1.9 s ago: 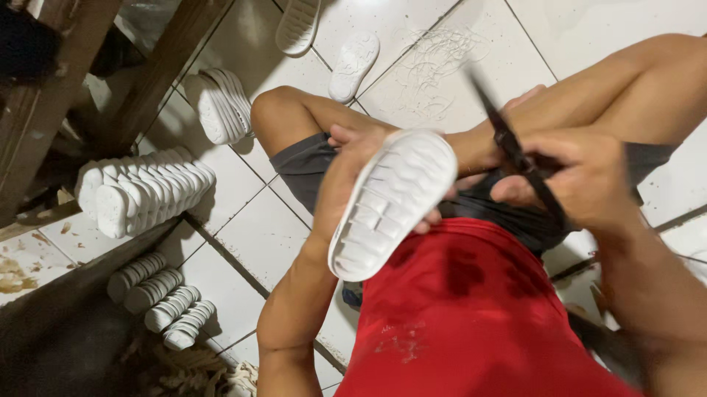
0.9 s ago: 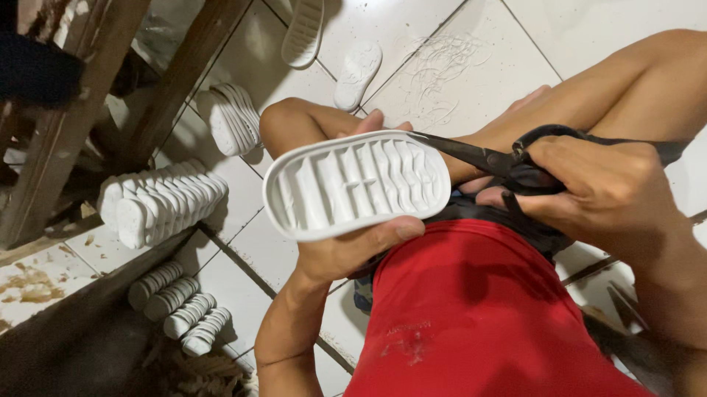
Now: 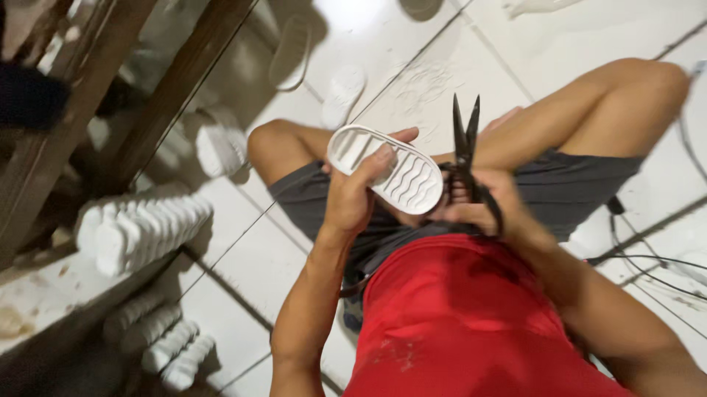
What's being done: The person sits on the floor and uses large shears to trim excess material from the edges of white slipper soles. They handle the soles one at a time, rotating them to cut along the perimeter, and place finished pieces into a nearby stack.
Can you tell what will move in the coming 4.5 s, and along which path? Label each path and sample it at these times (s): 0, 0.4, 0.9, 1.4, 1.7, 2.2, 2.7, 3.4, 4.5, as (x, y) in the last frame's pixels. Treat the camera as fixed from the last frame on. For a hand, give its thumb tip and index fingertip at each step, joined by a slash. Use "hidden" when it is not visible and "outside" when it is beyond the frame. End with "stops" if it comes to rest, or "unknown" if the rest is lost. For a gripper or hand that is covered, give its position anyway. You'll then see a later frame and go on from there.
large black shears: (465, 165) (463, 12) (454, 135) (452, 153) (449, 151) (442, 136) (458, 139) (472, 147) (459, 118)
white slipper sole: (387, 169) outside outside outside outside outside hidden hidden hidden
white slipper sole: (344, 95) (344, 95) (343, 70) (332, 140) (400, 148) (395, 175) (404, 208) (371, 234) (377, 195)
left hand: (384, 153)/(403, 134) (370, 115)/(363, 98) (362, 78)/(333, 39) (296, 128)/(288, 62) (340, 148)/(329, 83) (348, 155)/(347, 100) (355, 168)/(383, 117) (338, 152)/(399, 165) (423, 210)/(375, 119)
right hand: (445, 205)/(439, 183) (436, 36)/(434, 50) (439, 146)/(437, 144) (444, 191)/(463, 164) (449, 177)/(462, 163) (448, 161)/(468, 143) (454, 169)/(491, 142) (479, 172)/(499, 155) (446, 156)/(435, 158)

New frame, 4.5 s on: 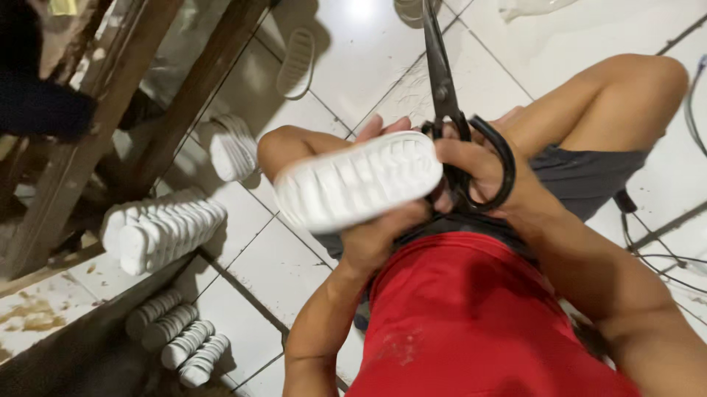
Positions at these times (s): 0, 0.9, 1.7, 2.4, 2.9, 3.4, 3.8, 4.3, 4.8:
large black shears: (450, 116) (469, 170) (461, 151) (457, 166) (451, 165) (464, 155) (463, 149) (458, 125) (472, 173)
white slipper sole: (358, 182) (321, 196) (374, 183) (390, 176) (398, 205) (389, 236) (344, 233) (375, 198) (335, 215)
left hand: (412, 202)/(368, 119) (388, 222)/(340, 135) (399, 225)/(391, 133) (359, 181)/(332, 119) (354, 195)/(350, 139) (346, 181)/(388, 179) (344, 166)/(383, 179) (419, 206)/(394, 150) (400, 210)/(341, 141)
right hand: (438, 153)/(429, 155) (471, 195)/(499, 171) (441, 186)/(431, 168) (466, 180)/(480, 176) (461, 182)/(478, 172) (474, 170)/(497, 148) (469, 168)/(491, 152) (443, 166)/(436, 157) (468, 202)/(497, 200)

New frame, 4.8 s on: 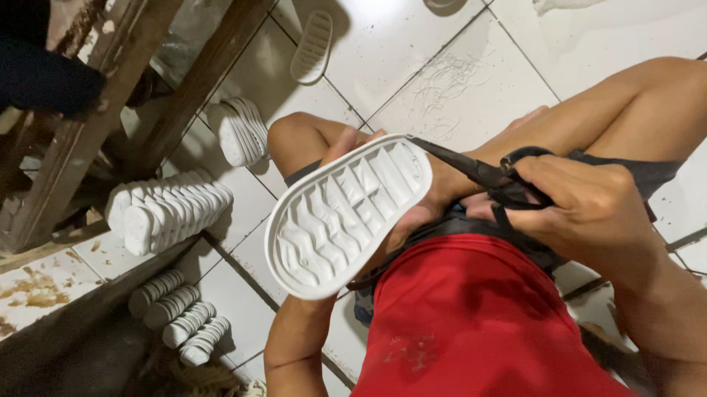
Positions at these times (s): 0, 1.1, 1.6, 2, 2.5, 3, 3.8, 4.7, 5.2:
large black shears: (494, 179) (492, 173) (476, 159) (483, 6) (470, 123) (472, 108) (474, 164) (474, 162) (486, 164)
white slipper sole: (348, 215) (394, 171) (410, 157) outside outside outside hidden hidden hidden
white slipper sole: (312, 47) (312, 47) (312, 47) (312, 47) (323, 42) (422, 120) (398, 150) (396, 221) (404, 231)
left hand: (415, 213)/(359, 138) (418, 195)/(423, 156) (376, 129)/(390, 136) (384, 101)/(381, 86) (346, 51)/(321, 38) (394, 109)/(389, 74) (366, 151)/(352, 90) (358, 185)/(379, 136) (362, 179)/(405, 160)
right hand: (487, 209)/(518, 210) (476, 191)/(477, 179) (449, 184)/(446, 178) (459, 26)/(452, 45) (448, 133)/(452, 127) (450, 133)/(446, 132) (466, 192)/(493, 177) (474, 178)/(502, 169) (486, 185)/(511, 160)

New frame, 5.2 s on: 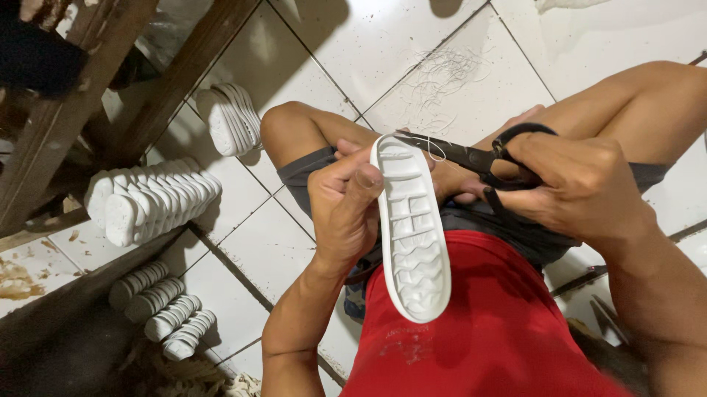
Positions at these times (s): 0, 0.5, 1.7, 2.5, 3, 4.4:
large black shears: (486, 162) (492, 168) (497, 168) (484, 180) (495, 185) (481, 165)
white slipper sole: (411, 228) (387, 241) (332, 177) (337, 214) (337, 213) (388, 214)
left hand: (364, 174)/(406, 155) (365, 159)/(412, 183) (407, 196)/(360, 122) (412, 217)/(355, 147) (412, 215)/(370, 151) (404, 285)/(428, 205)
right hand: (486, 183)/(512, 158) (487, 192)/(520, 163) (473, 201)/(478, 171) (472, 214)/(482, 209) (473, 217)/(513, 203) (458, 201)/(459, 176)

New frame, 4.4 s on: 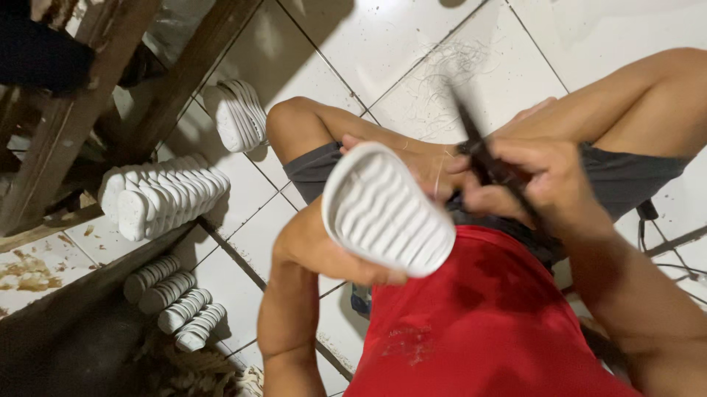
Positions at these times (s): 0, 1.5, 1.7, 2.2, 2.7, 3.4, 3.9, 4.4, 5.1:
large black shears: (486, 160) (498, 170) (499, 170) (499, 166) (505, 162) (506, 165) (512, 153) (521, 163) (506, 172)
white slipper sole: (388, 210) (420, 206) (432, 209) (413, 232) (406, 239) (397, 243) (379, 218) (409, 212) (336, 175)
left hand: (405, 281)/(430, 200) (366, 205)/(383, 136) (380, 210)/(392, 139) (368, 194)/(404, 148) (374, 181)/(411, 167) (381, 172)/(389, 208) (362, 132)/(432, 158) (366, 138)/(434, 162) (404, 204)/(352, 117)
right hand: (462, 197)/(464, 171) (483, 196)/(524, 175) (479, 192)/(530, 183) (487, 195)/(525, 161) (503, 190)/(535, 158) (513, 200)/(546, 157) (500, 198)/(530, 156) (520, 182)/(551, 152) (486, 219)/(499, 174)

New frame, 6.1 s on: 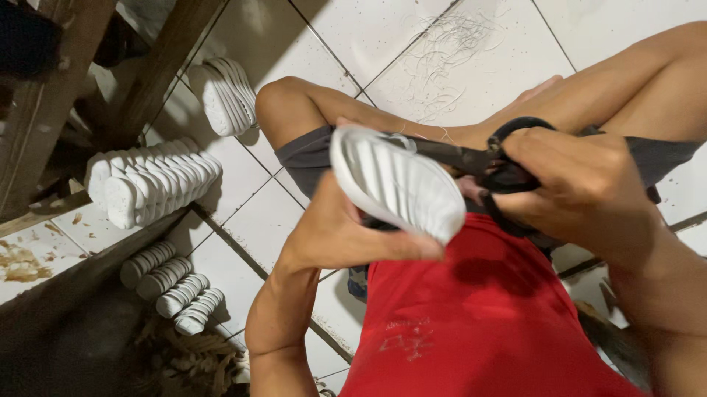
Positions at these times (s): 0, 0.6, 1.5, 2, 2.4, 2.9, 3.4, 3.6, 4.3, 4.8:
large black shears: (482, 163) (431, 112) (438, 89) (438, 89) (438, 89) (438, 89) (438, 89) (438, 89) (438, 89) (440, 82)
white slipper sole: (398, 184) (379, 58) outside hidden hidden hidden hidden hidden hidden hidden
stack of white soles: hidden outside outside outside outside (385, 4) (268, 244) (256, 306) (220, 326) (204, 335)
left hand: (428, 249)/(430, 168) (381, 25)/(392, 25) outside outside outside (426, 29)/outside (275, 240)/(274, 224) (247, 303)/(249, 289) (201, 325)/(219, 311) (191, 321)/(189, 342)
right hand: (475, 189)/(514, 163) (435, 118)/(442, 104) outside outside outside (394, 27)/outside (322, 63)/(319, 55) (336, 85)/(338, 89) (315, 146)/(316, 148) (428, 86)/(450, 63)

